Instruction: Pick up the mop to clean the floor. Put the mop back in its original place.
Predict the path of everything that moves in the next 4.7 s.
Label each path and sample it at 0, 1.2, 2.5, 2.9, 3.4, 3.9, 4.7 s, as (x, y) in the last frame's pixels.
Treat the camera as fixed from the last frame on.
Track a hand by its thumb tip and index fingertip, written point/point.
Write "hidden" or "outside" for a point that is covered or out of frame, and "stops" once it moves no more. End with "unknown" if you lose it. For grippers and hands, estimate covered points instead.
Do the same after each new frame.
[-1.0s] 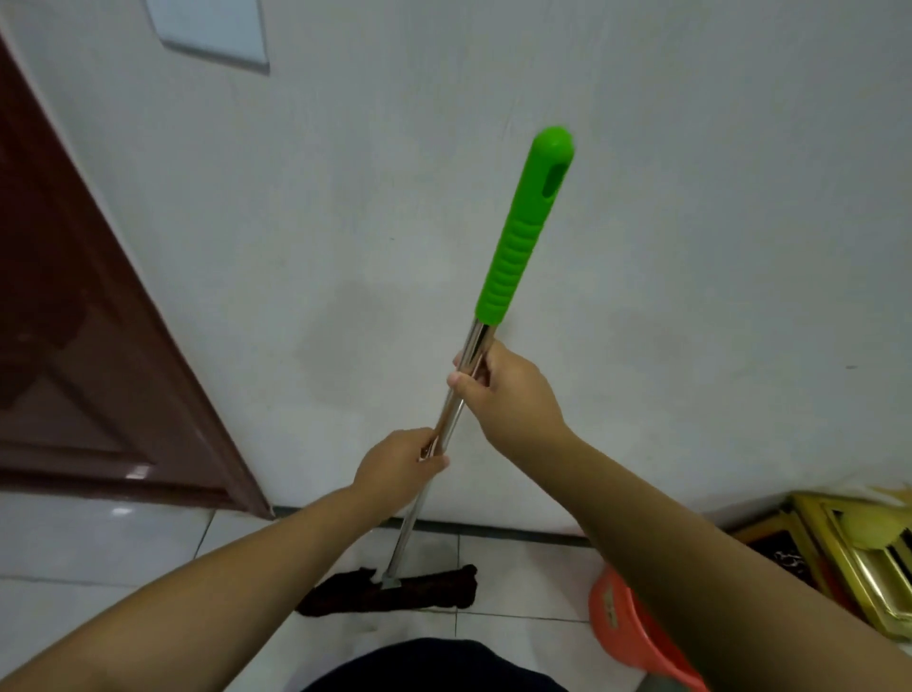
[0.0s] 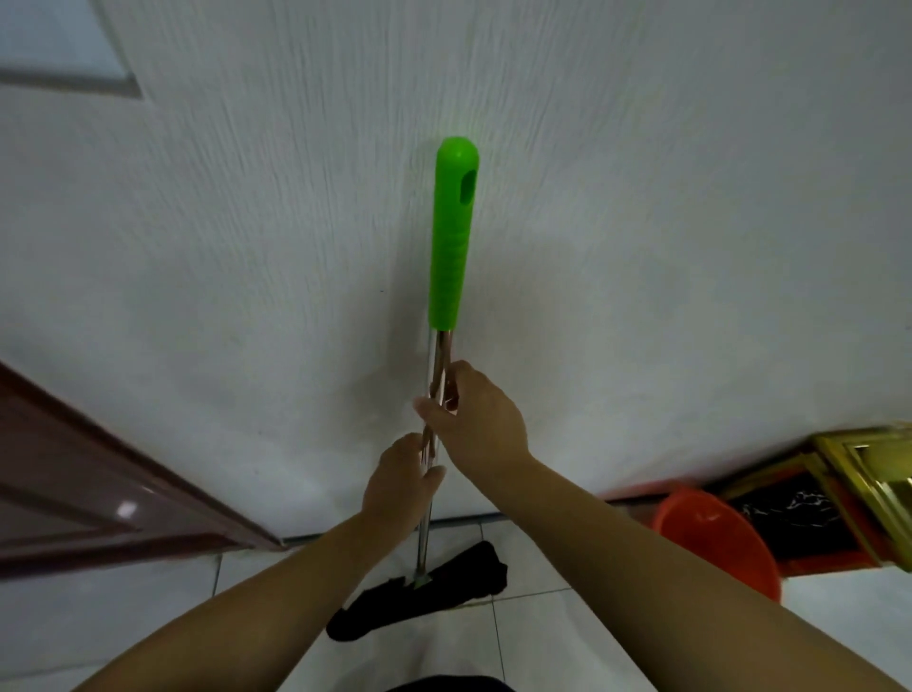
mop with green grip and black head: (432, 428) outside stops
grey-green broom and dustpan set: hidden outside outside outside outside outside (748, 606)
left hand: (444, 459)/(431, 444) outside outside outside outside outside outside
right hand: (418, 391)/(435, 382) outside outside outside outside outside (893, 639)/(879, 625)

